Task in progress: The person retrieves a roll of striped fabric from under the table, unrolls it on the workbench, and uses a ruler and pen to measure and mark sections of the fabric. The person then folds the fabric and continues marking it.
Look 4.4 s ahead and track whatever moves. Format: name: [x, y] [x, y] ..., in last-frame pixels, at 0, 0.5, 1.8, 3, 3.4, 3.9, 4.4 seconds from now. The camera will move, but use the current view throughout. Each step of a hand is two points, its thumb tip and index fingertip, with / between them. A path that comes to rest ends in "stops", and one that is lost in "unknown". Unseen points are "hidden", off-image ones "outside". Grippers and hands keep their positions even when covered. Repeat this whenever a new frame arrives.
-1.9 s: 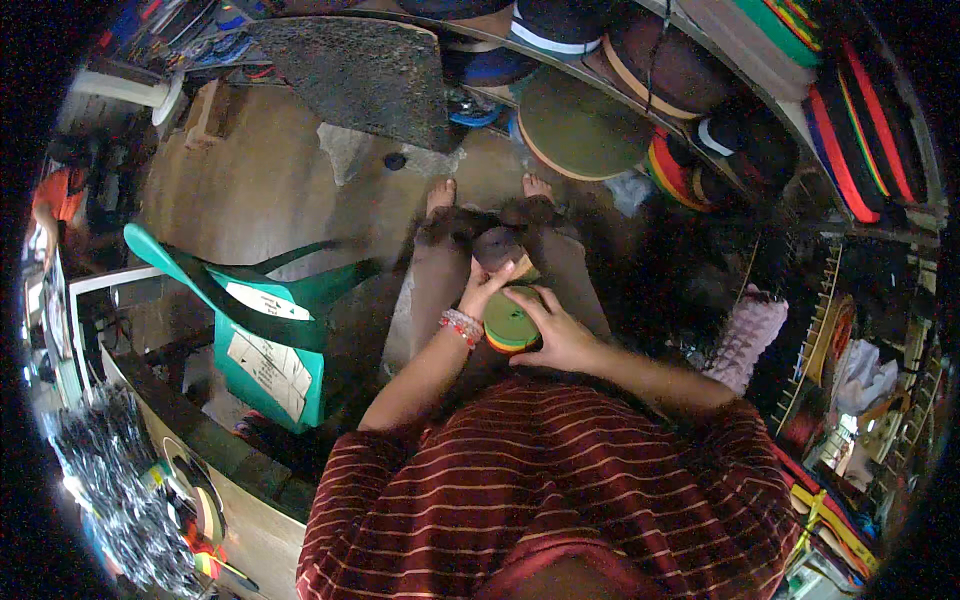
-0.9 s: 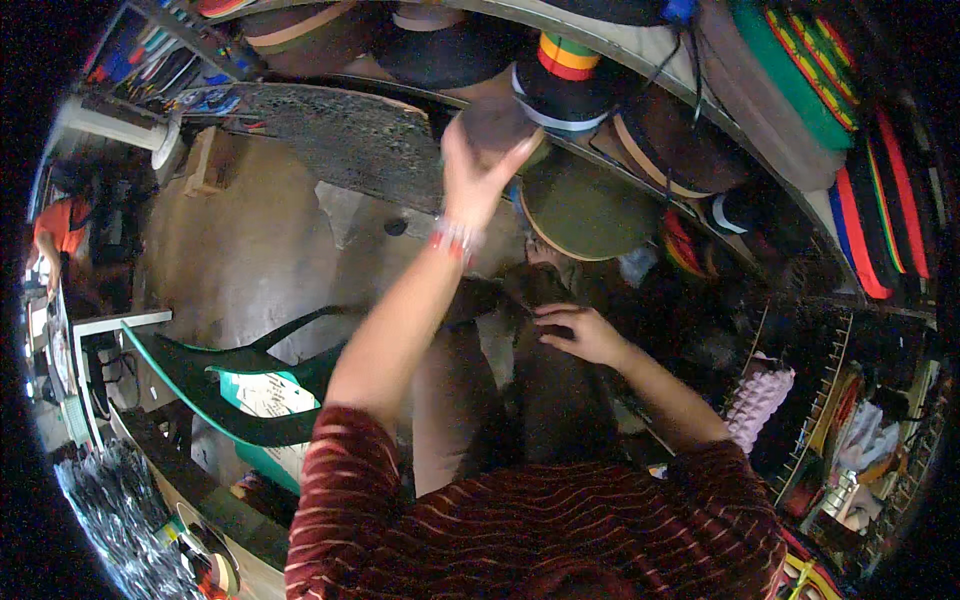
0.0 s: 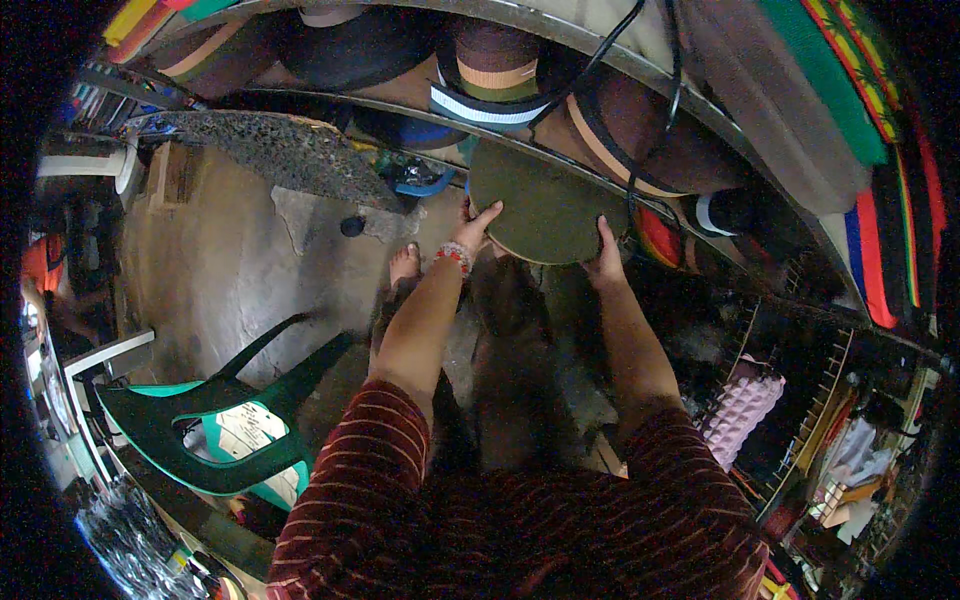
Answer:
large roll of brown, tan and green striped webbing: [543, 206] [479, 395] [401, 435] outside outside outside outside
worn round dark stool: hidden hidden hidden [422, 415] [426, 402] [423, 398] outside
left hand: [501, 204]/[479, 196] [425, 430]/[430, 405] [328, 467]/[314, 441] outside outside outside outside
right hand: [603, 217]/[592, 217] [561, 384]/[573, 349] [485, 368]/[471, 354] [454, 456]/[478, 444] [469, 448]/[489, 434] [457, 415]/[463, 396] outside

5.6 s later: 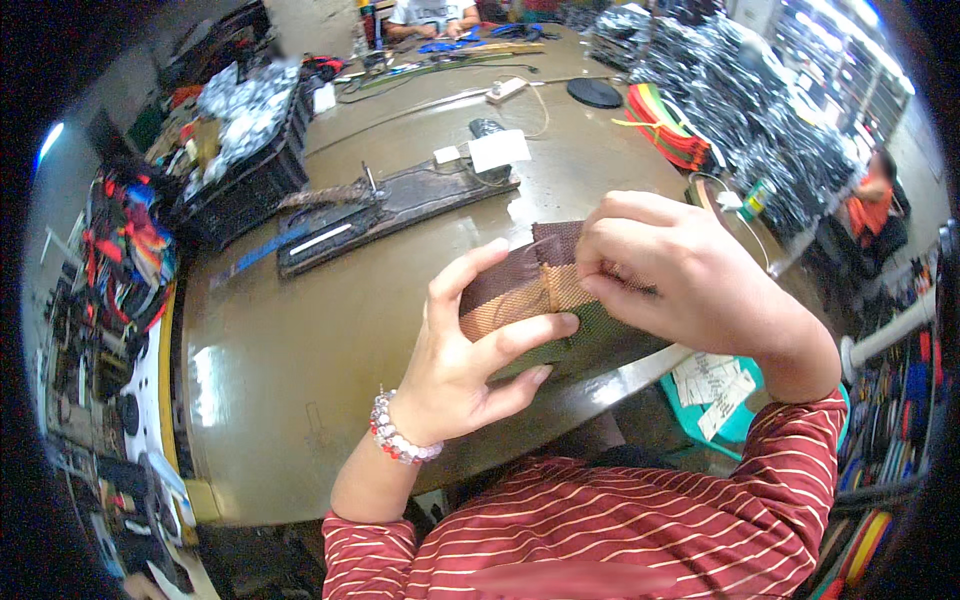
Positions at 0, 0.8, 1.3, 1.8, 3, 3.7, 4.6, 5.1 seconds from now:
large roll of brown, tan and green striped webbing: [552, 303] [460, 419] [462, 423] [356, 462] [611, 155] [604, 143] stops
left hand: [535, 368]/[564, 327] [319, 444]/[301, 392] [309, 447]/[300, 395] [239, 454]/[240, 422] [410, 360]/[406, 363] [231, 429]/[225, 422] [246, 421]/[261, 400] [284, 310]/[280, 292]
right hand: [594, 274]/[597, 262] [510, 126]/[509, 125] [520, 144]/[519, 112] [508, 495]/[457, 387] [684, 184]/[691, 171] [535, 334]/[515, 296] [802, 459]/[780, 490] [529, 178]/[527, 181]

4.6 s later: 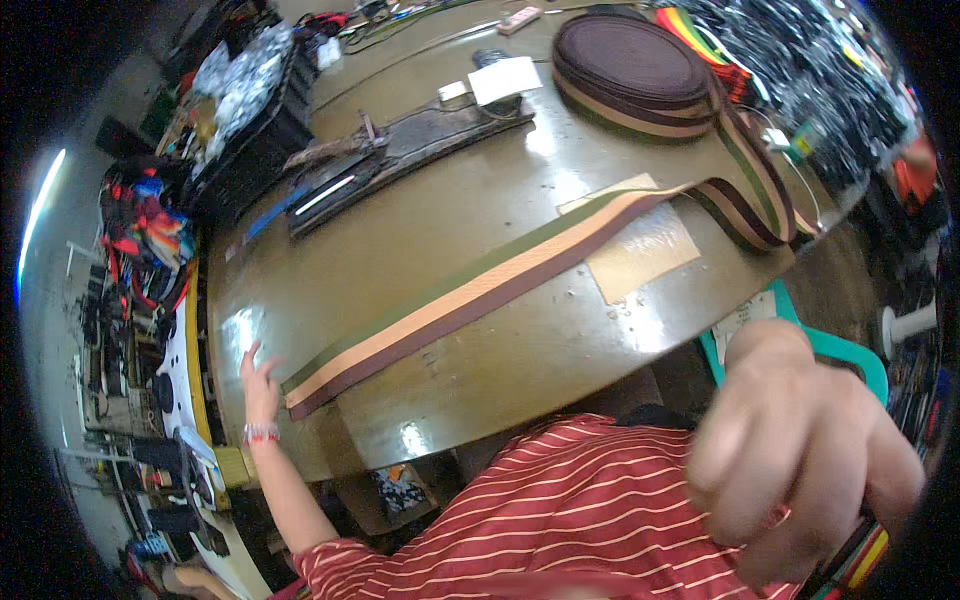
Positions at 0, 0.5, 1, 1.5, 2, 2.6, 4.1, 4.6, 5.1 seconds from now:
hot cutter on a dark wooden board: [405, 153] [410, 157] [410, 216] [363, 250] stops
short offcut of striped webbing: hidden hidden hidden hidden hidden hidden hidden [370, 227] [230, 399]
left hand: [268, 384]/[282, 362] [303, 268]/[299, 251] [304, 328]/[301, 312] [296, 418]/[295, 407] [303, 368]/[295, 362] [232, 255]/[239, 241] [347, 220]/[342, 233] [350, 219]/[343, 230] [219, 415]/[221, 411]
right hand: [821, 535]/[783, 563] [549, 109]/[549, 112] [563, 136]/[566, 146] [563, 332]/[551, 332] [405, 458]/[373, 435] [500, 178]/[407, 182] [434, 180]/[444, 182] [438, 180]/[457, 189] [467, 145]/[468, 150]

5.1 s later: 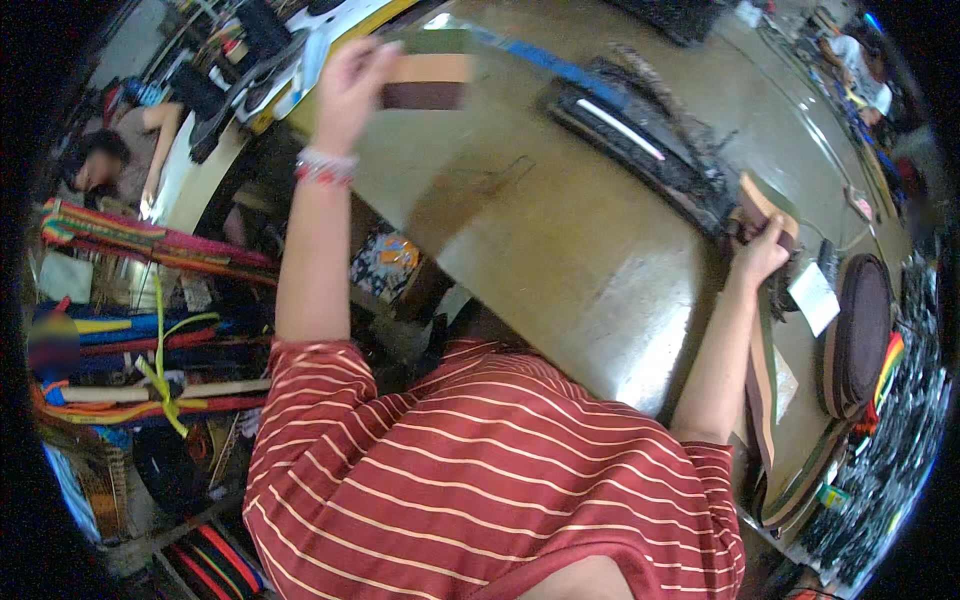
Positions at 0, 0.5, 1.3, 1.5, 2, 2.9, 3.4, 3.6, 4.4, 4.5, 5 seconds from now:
white pen: [619, 129] [619, 129] [619, 129] [619, 129] [619, 129] [647, 146] [713, 367] [700, 388] [713, 374] [723, 384] [732, 373]
left hand: [393, 65]/[395, 66] [408, 166]/[404, 149] [465, 170]/[474, 157] [492, 144]/[501, 130] [576, 283]/[601, 240] [637, 144]/[642, 137] [689, 326]/[698, 321] [669, 343]/[689, 330] [672, 362]/[710, 322] [668, 360]/[707, 326] [656, 337]/[694, 315]
right hand: [776, 218]/[769, 217] [693, 159]/[640, 183] [765, 481]/[776, 463] [852, 473]/[861, 466] [750, 380]/[792, 364] [704, 368]/[707, 368] [665, 366]/[712, 336] [685, 370]/[712, 344] [696, 360]/[721, 340] [705, 364]/[738, 353] [712, 348]/[750, 341]

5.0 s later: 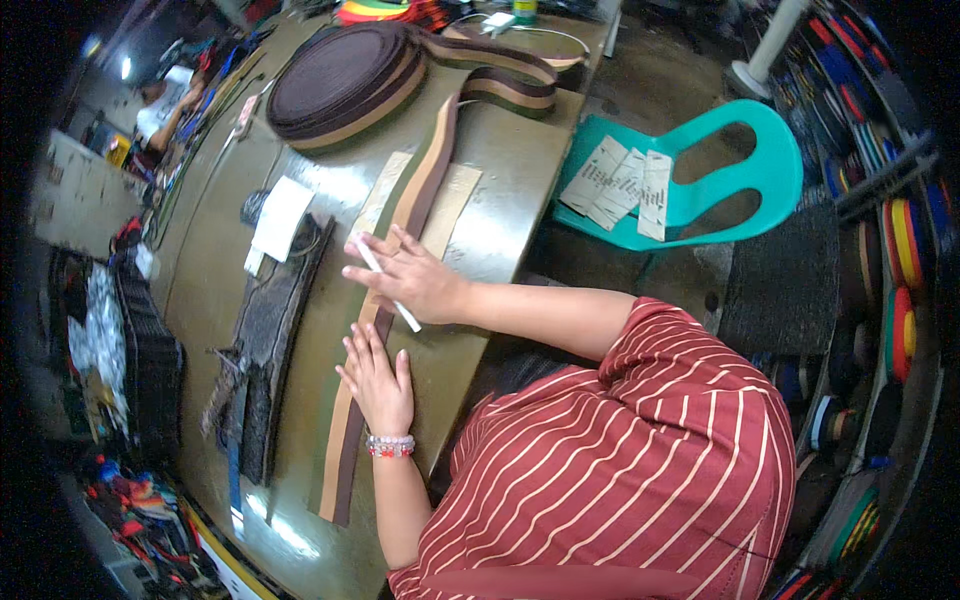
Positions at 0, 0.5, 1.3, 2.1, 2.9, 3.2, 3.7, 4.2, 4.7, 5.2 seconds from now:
large roll of brown, tan and green striped webbing: [345, 84] [345, 84] [345, 84] [345, 84] [345, 84] [345, 84] [345, 84] [337, 85] [330, 92] [322, 100]
white pen: [386, 282] [385, 297] [398, 289] [587, 202] [386, 315] [388, 365] [407, 343] [393, 238] [353, 196] [356, 424]
white cardboard template with handwriting: hidden hidden hidden [621, 186] [334, 421] [334, 421] [334, 421] [347, 426] [354, 380] [350, 384]
left hand: [401, 354]/[366, 324] [380, 349]/[337, 325] [386, 359]/[354, 331] [403, 369]/[377, 342] [448, 434]/[445, 420] [391, 426]/[374, 415] [377, 422]/[355, 406] [364, 496]/[337, 485] [380, 452]/[356, 441] [372, 478]/[366, 481]
right hand: [382, 300]/[352, 271] [386, 306]/[362, 288] [398, 299]/[379, 272] [593, 189]/[593, 187] [398, 331]/[382, 331] [410, 338]/[395, 374] [396, 353]/[370, 357] [396, 265]/[380, 245] [355, 224]/[340, 215] [381, 447]/[347, 440]

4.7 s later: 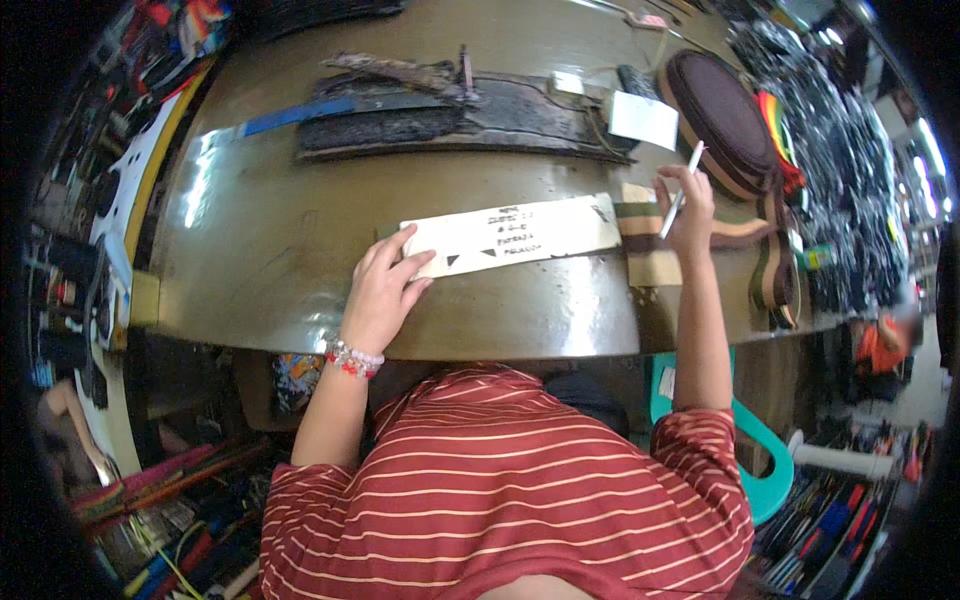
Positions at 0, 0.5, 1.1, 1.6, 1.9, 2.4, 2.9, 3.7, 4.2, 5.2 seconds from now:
white pen: [681, 189] [443, 246] [431, 253] [585, 236] [643, 205] [630, 181] [632, 181] [652, 182] [650, 181] [475, 254]
white cardboard template with handwriting: [510, 235] [504, 233] [489, 236] [482, 235] [493, 238] [495, 236] [495, 236] [495, 236] [496, 237] [487, 234]
left hand: [422, 284]/[425, 253] [383, 285]/[376, 280] [391, 294]/[389, 283] [409, 305]/[428, 270] [417, 308]/[440, 275] [413, 315]/[433, 278] [412, 317]/[432, 279] [412, 316]/[433, 277] [410, 317]/[431, 277] [428, 312]/[442, 273]
right hand: [648, 191]/[655, 176] [428, 282]/[418, 242] [414, 283]/[405, 247] [562, 260]/[560, 225] [626, 199]/[622, 177] [622, 173]/[630, 156] [623, 167]/[630, 148] [642, 169]/[654, 152] [641, 167]/[654, 150] [437, 238]/[458, 257]

